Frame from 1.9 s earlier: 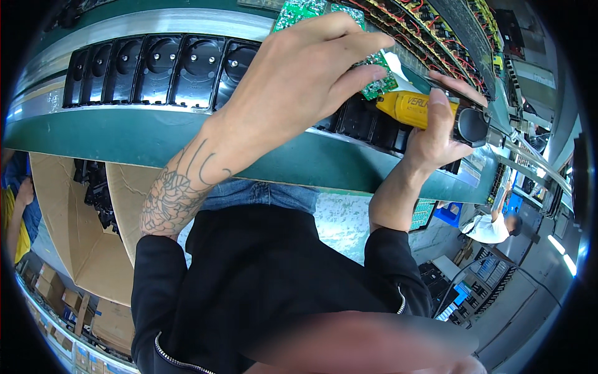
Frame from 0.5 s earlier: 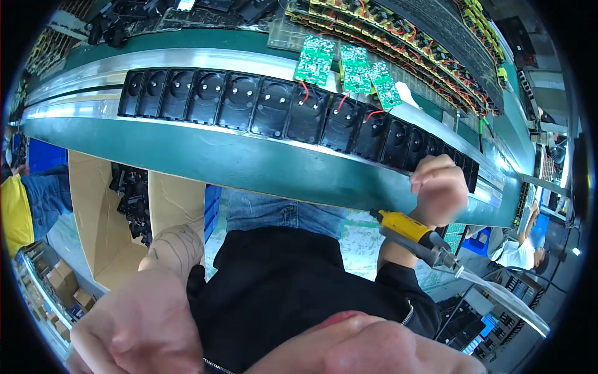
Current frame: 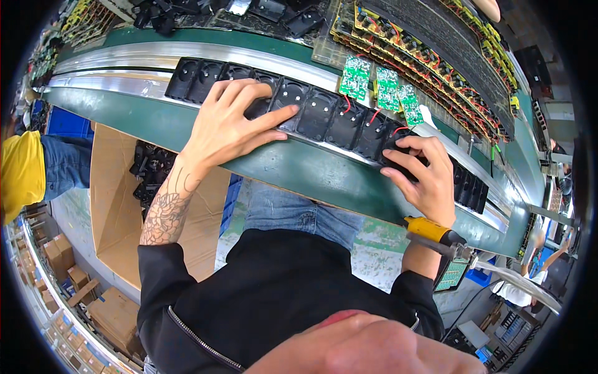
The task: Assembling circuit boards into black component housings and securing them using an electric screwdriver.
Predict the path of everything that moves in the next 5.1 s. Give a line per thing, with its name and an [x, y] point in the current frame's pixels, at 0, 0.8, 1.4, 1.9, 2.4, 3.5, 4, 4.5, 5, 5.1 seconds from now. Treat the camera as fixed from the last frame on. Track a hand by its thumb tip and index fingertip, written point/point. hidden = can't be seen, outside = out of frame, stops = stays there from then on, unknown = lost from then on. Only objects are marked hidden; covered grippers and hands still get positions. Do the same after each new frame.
black plastic housing: [183, 79] [189, 74] [194, 70] [188, 69] [187, 70] [196, 75] [214, 79] [210, 84] [202, 67] [355, 116]
black plastic housing: [206, 81] hidden hidden [207, 75] [205, 76] [215, 82] [237, 87] [229, 86] hidden hidden
black plastic housing: [234, 82] [223, 85] [225, 80] [218, 82] [215, 84] [235, 89] [261, 94] [251, 91] hidden hidden
black plastic housing: [262, 93] [251, 91] [243, 101] [238, 93] [235, 94] [261, 96] [287, 101] [275, 98] hidden hidden
black plastic housing: [290, 105] [278, 98] hidden hidden hidden hidden hidden hidden hidden hidden
black plastic housing: [317, 115] [308, 99] [314, 76] [507, 198] [495, 209] [489, 208] [483, 197] [473, 192] [460, 179] [459, 177]
left hand: [278, 139]/[288, 105] [223, 117]/[227, 77] [229, 114]/[239, 88] [221, 117]/[224, 87] [219, 116]/[224, 83] [229, 114]/[225, 76] [258, 126]/[264, 95] [218, 81]/[209, 69] [214, 62]/[202, 58] [365, 112]/[365, 105]
right hand: [386, 172]/[391, 153] [290, 125]/[296, 118] [311, 118]/[326, 113] [497, 211]/[501, 209] [488, 220]/[491, 215] [492, 219]/[494, 215] [487, 203]/[487, 200] [478, 194]/[480, 190] [462, 183]/[463, 178] [458, 180]/[458, 175]

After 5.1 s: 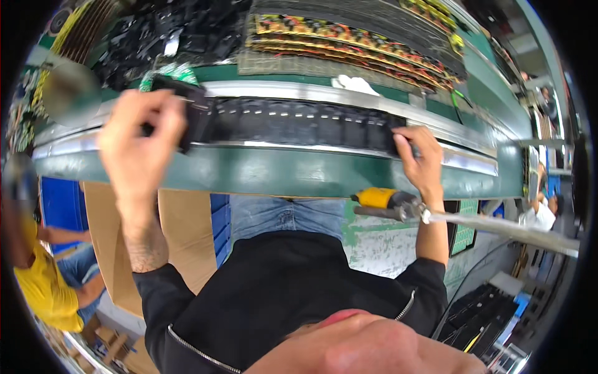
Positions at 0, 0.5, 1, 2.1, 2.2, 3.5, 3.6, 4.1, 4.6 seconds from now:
green circuit board: hidden hidden hidden hidden hidden [455, 41] [455, 41] [414, 8] [255, 68]
black plastic housing: [173, 112] [428, 145] [425, 139] hidden hidden hidden hidden hidden hidden
black plastic housing: [180, 123] [180, 123] [180, 123] hidden hidden [150, 126] [155, 128] stops
left hand: [168, 105]/[164, 99] [422, 136]/[414, 131] [156, 138]/[151, 127] [178, 69]/[172, 60] [229, 63]/[224, 53] [147, 133]/[145, 130] [151, 135]/[150, 130] [146, 145]/[140, 129] [238, 59]/[265, 56]
right hand: [398, 139]/[397, 132] [438, 140]/[434, 135] [422, 132]/[424, 119] [434, 158]/[438, 150] [435, 158]/[439, 151] [469, 116]/[471, 112] [455, 74]/[457, 70] [415, 7]/[422, 11] [293, 63]/[296, 63]

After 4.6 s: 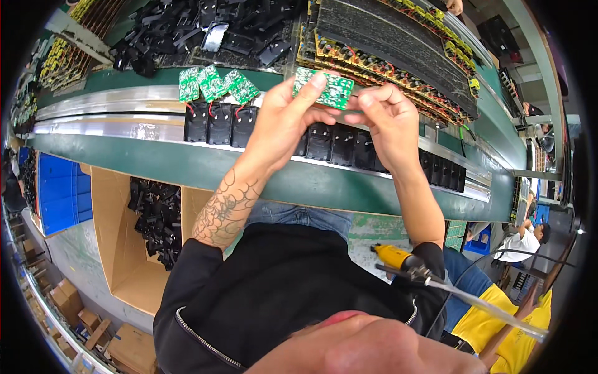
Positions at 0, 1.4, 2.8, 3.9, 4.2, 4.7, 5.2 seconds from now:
yellow electric screwdriver: [399, 259] [399, 259] [399, 259] [399, 259] [399, 259] [400, 237] [321, 129]
green circuit board: [323, 89] [277, 90] [278, 94] [283, 93] [280, 101] [267, 96] [270, 97]
left hand: [321, 83]/[338, 82] [268, 94]/[263, 71] [268, 99]/[263, 76] [270, 94]/[264, 80] [265, 112]/[258, 88] [264, 102]/[256, 79] [261, 101]/[254, 79]
right hand: [365, 99]/[366, 98] [284, 124]/[285, 122] [285, 121]/[291, 124] [285, 122]/[286, 118] [297, 125]/[298, 117] [423, 262]/[416, 252] [347, 108]/[348, 89]

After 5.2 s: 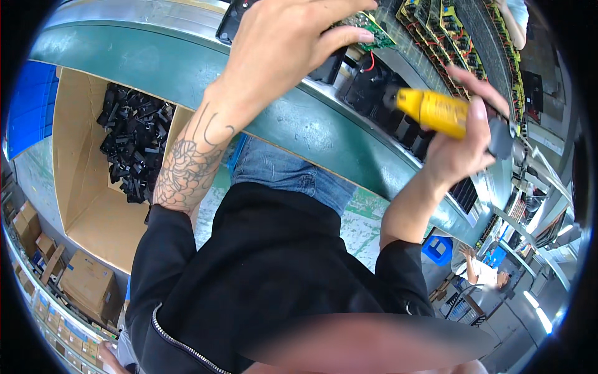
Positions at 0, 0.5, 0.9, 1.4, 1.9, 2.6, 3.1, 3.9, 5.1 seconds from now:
yellow electric screwdriver: [441, 114] [424, 91] [422, 91] [423, 90] [438, 113] [428, 243] [428, 243] [430, 224] [428, 86]
green circuit board: [369, 31] [380, 40] [382, 41] [381, 41] [380, 40] [385, 40] [382, 45] [386, 35] [396, 54]
left hand: [370, 31]/outside [373, 35]/[373, 4] [372, 36]/[372, 5] [375, 34]/[374, 5] [377, 34]/[374, 5] [383, 31]/[384, 2] [381, 36]/[392, 5] [388, 38]/[412, 33] [376, 43]/[402, 36]
right hand: [470, 107]/[474, 87] [450, 79]/[449, 62] [438, 76]/[447, 70] [444, 76]/[448, 69] [471, 108]/[465, 84] [398, 80]/[396, 73] [387, 84]/[385, 78] [438, 269]/[440, 248] [445, 85]/[450, 70]

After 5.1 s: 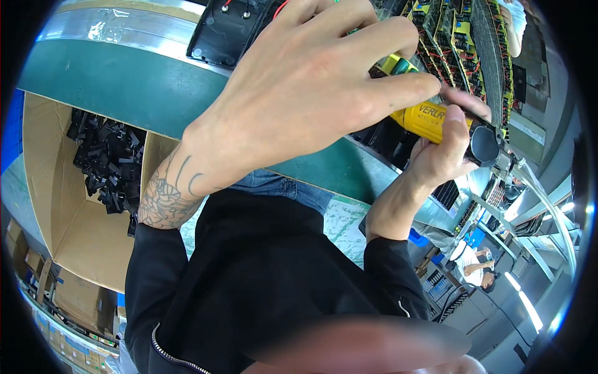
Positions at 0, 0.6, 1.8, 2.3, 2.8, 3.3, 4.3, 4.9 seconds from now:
yellow electric screwdriver: [435, 122] [436, 122] [455, 256] stops
green circuit board: [395, 67] [393, 63] [357, 4] stops
green circuit board: hidden hidden hidden hidden hidden [490, 106] [491, 124] [446, 110]
black plastic housing: hidden hidden [286, 37] [243, 28] stops
black plastic housing: hidden hidden [333, 59] [305, 60] stops
left hand: [381, 62]/[412, 58] [383, 71]/[412, 60] [298, 93]/[329, 78] [305, 120]/[329, 105] [311, 124]/[335, 106] [302, 124]/[325, 107] [350, 156]/[389, 150] [458, 116]/[453, 90]
right hand: [446, 109]/[452, 92] [450, 113]/[457, 94] [426, 260]/[425, 207] [432, 227]/[417, 210] [501, 123]/[508, 124] [506, 105]/[501, 99] [486, 137]/[494, 133] [435, 154]/[431, 138]

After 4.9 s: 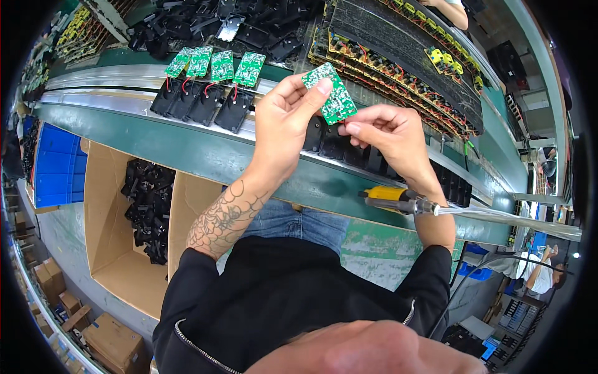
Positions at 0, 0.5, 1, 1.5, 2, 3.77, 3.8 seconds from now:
yellow electric screwdriver: [394, 197] [394, 197] [394, 197] [394, 197] [394, 197] [360, 123] [360, 124]
green circuit board: [330, 93] [340, 98] [331, 88] [319, 90] [318, 91] [312, 99] [311, 99]
left hand: [326, 89]/[325, 78] [337, 100]/[326, 77] [328, 91]/[322, 67] [315, 93]/[311, 69] [314, 94]/[309, 71] [304, 110]/[304, 82] [303, 110]/[303, 82]
right hand: [351, 131]/[344, 123] [342, 137]/[340, 134] [325, 125]/[325, 124] [320, 121]/[323, 121] [322, 121]/[323, 121] [361, 107]/[368, 93] [362, 107]/[368, 93]

